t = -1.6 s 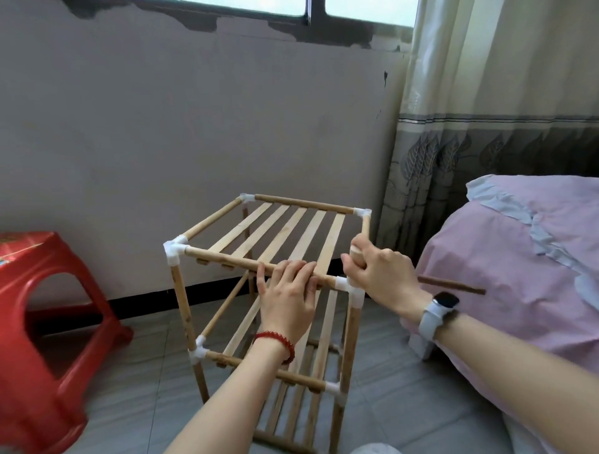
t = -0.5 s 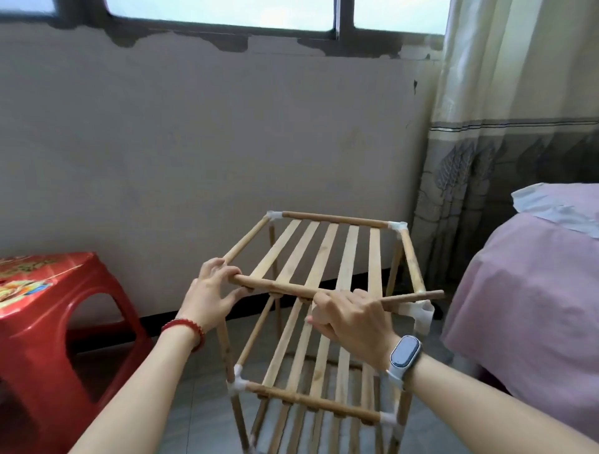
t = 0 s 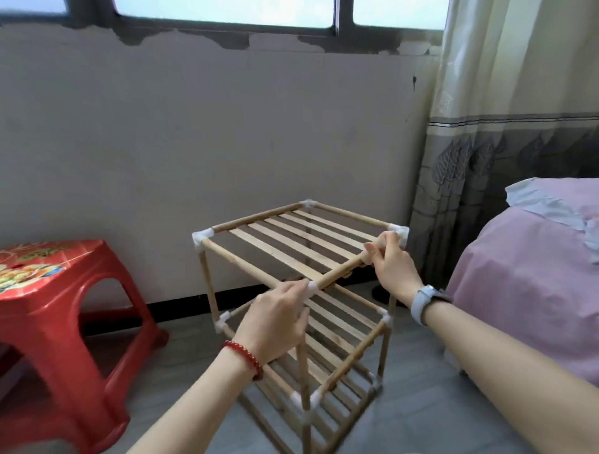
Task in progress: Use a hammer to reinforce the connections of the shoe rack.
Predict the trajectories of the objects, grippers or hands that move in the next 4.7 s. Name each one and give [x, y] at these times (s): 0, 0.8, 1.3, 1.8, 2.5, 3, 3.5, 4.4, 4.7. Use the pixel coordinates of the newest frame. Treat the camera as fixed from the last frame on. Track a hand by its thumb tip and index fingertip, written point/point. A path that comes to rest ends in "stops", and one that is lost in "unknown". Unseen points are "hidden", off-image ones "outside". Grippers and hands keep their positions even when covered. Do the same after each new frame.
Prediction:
wooden slatted shoe rack: [304, 318] [326, 313] [324, 319] [321, 311] [324, 320] [328, 321] [327, 315] [329, 333] [326, 334]
small wooden mallet: [374, 249] [446, 156] [458, 172] [440, 218] [369, 291] [397, 259] [303, 305] [375, 321] [370, 319]
left hand: [308, 306]/[313, 282] [390, 285]/[377, 280] [393, 282]/[379, 274] [381, 297]/[370, 292] [260, 278]/[252, 273] [323, 288]/[314, 291] [266, 258]/[262, 266] [316, 280]/[301, 280] [315, 282]/[299, 281]
right hand: [366, 242]/[376, 246] [429, 127]/[449, 135] [445, 162]/[459, 172] [440, 198]/[447, 205] [350, 292]/[361, 279] [385, 253]/[397, 248] [284, 310]/[286, 284] [354, 318]/[352, 299] [353, 314]/[351, 296]

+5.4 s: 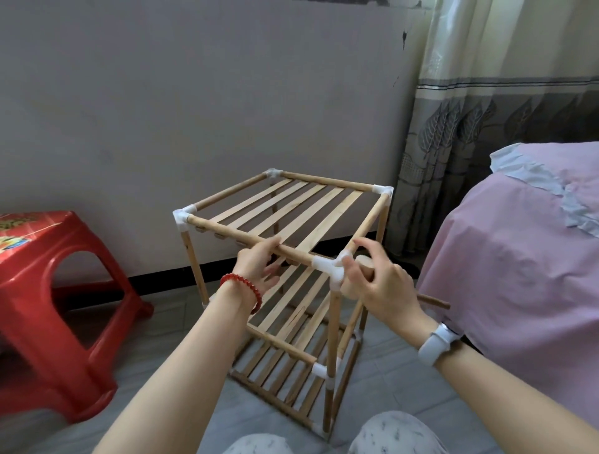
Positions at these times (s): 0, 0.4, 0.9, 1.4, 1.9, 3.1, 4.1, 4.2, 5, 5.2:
wooden slatted shoe rack: [288, 295] [286, 282] [277, 277] [278, 278] [300, 279] [302, 288] [309, 293] [303, 291] [303, 289] [308, 292]
small wooden mallet: [358, 273] [337, 218] [337, 214] [361, 229] [411, 195] [507, 220] [401, 240] [366, 241] [397, 227] [403, 214]
left hand: [282, 238]/[274, 246] [250, 222]/[260, 229] [264, 227]/[257, 232] [298, 250]/[292, 241] [356, 260]/[341, 256] [348, 261]/[343, 254] [306, 255]/[299, 212] [263, 254]/[248, 211] [340, 276]/[343, 258] [366, 273]/[349, 258]
right hand: [343, 256]/[350, 234] [326, 217]/[338, 210] [326, 207]/[340, 205] [352, 212]/[360, 209] [399, 178]/[409, 180] [530, 203]/[514, 213] [397, 223]/[400, 224] [356, 228]/[362, 229] [390, 209]/[394, 214] [386, 200]/[393, 200]

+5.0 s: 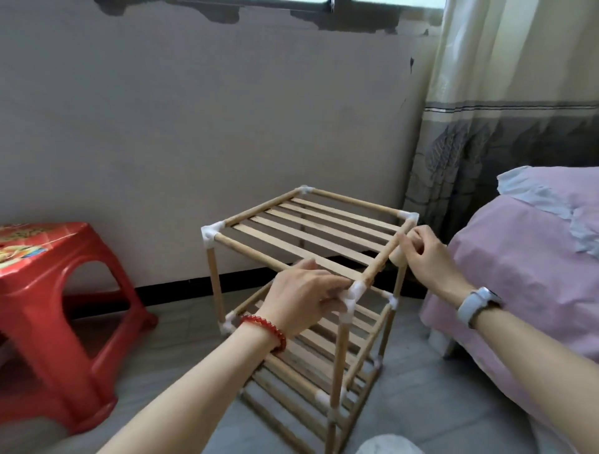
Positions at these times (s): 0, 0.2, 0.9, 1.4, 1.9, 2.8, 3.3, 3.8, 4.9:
wooden slatted shoe rack: [309, 309] [314, 312] [313, 308] [313, 303] [315, 303] [316, 300] [319, 283] [263, 313] [275, 334]
small wooden mallet: [404, 249] [409, 238] [445, 201] [423, 213] [387, 247] [425, 307] [375, 294] [259, 283] [315, 343]
left hand: [346, 298]/[349, 279] [373, 295]/[356, 278] [377, 289]/[369, 280] [374, 286]/[368, 275] [318, 273]/[320, 246] [402, 297]/[375, 281] [358, 216]/[341, 229] [186, 236]/[188, 262] [262, 389]/[257, 415]
right hand: [397, 232]/[401, 236] [393, 223]/[400, 223] [440, 170]/[448, 172] [417, 206]/[420, 201] [370, 233]/[375, 231] [420, 286]/[412, 299] [358, 285]/[356, 281] [246, 282]/[245, 280] [306, 352]/[306, 348]

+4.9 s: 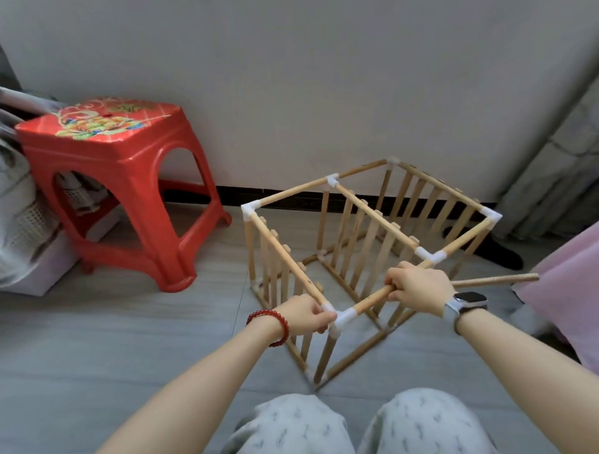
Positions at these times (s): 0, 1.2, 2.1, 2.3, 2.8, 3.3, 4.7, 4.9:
wooden slatted shoe rack: [356, 262] [374, 245] [383, 240] [382, 243] [383, 243] [379, 241] [379, 239] [376, 234]
small wooden mallet: [398, 284] [515, 280] [511, 275] [508, 288] [426, 294] [440, 283] [430, 275] [385, 261]
left hand: [334, 311]/[325, 332] [458, 298]/[431, 292] [458, 295]/[436, 291] [452, 295]/[437, 288] [331, 261]/[323, 279] [399, 313]/[399, 275] [378, 273]/[374, 235] [335, 240]/[338, 210]
right hand: [384, 289]/[386, 285] [504, 261]/[518, 262] [522, 253]/[525, 260] [499, 275]/[506, 277] [421, 279]/[424, 285] [424, 280]/[443, 283] [419, 265]/[432, 264] [374, 257]/[381, 253]

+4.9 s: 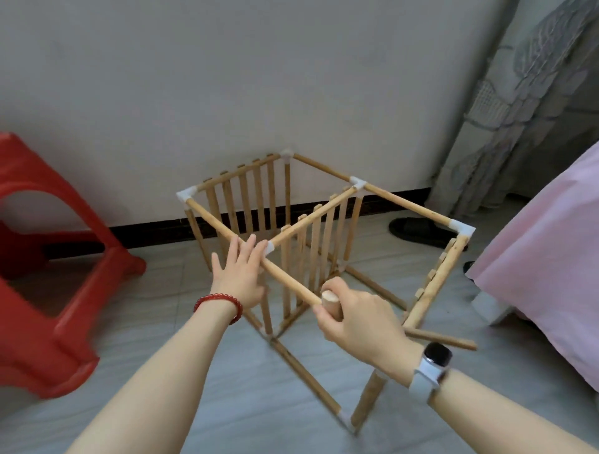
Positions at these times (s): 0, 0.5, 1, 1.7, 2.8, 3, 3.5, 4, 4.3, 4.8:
wooden slatted shoe rack: [314, 262] [308, 275] [294, 290] [293, 285] [294, 287] [296, 288] [296, 288] [296, 283] [298, 283] [295, 289]
small wooden mallet: [330, 303] [399, 316] [341, 276] [323, 291] [342, 329] [333, 331] [333, 325] [338, 317] [340, 313] [356, 281]
left hand: [267, 277]/[262, 237] [302, 298]/[296, 284] [342, 328]/[319, 323] [313, 334]/[272, 342] [314, 290]/[317, 305] [315, 291]/[316, 308] [308, 299]/[300, 305] [321, 340]/[313, 264] [324, 329]/[318, 267] [309, 326]/[292, 270]
right hand: [314, 303]/[323, 293] [388, 321]/[387, 310] [303, 258]/[326, 272] [291, 273]/[298, 288] [307, 342]/[333, 329] [308, 335]/[333, 331] [309, 328]/[336, 324] [318, 324]/[326, 308] [323, 317]/[333, 309] [340, 286]/[348, 281]

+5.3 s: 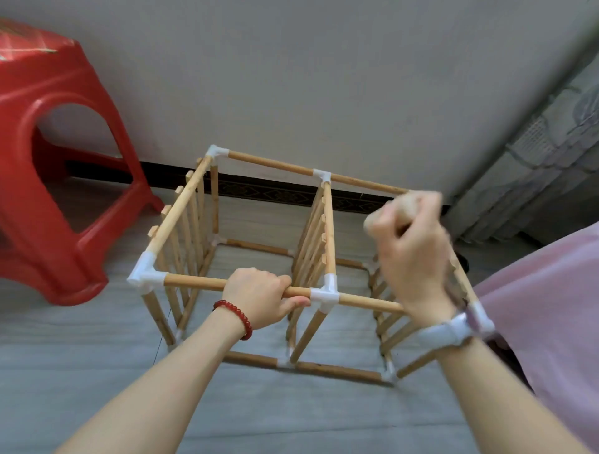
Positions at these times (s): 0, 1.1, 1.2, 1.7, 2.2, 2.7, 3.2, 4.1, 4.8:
wooden slatted shoe rack: [314, 267] [312, 265] [312, 265] [313, 238] [314, 235] [315, 237] [313, 260] [293, 276] [288, 270]
small wooden mallet: [391, 216] [357, 198] [354, 185] [336, 137] [366, 112] [317, 162] [293, 250] [371, 298] [367, 305]
left hand: [310, 301]/[275, 295] [304, 229]/[296, 221] [305, 207]/[302, 191] [307, 171]/[307, 171] [304, 175]/[305, 171] [292, 172]/[300, 159] [173, 223]/[199, 213] [275, 346]/[264, 362] [323, 410]/[284, 385]
right hand: [374, 213]/[389, 215] [349, 184]/[357, 193] [346, 172]/[355, 177] [327, 130]/[335, 131] [353, 111]/[360, 110] [308, 157]/[315, 150] [277, 261]/[290, 242] [354, 299]/[358, 298] [361, 291]/[356, 298]

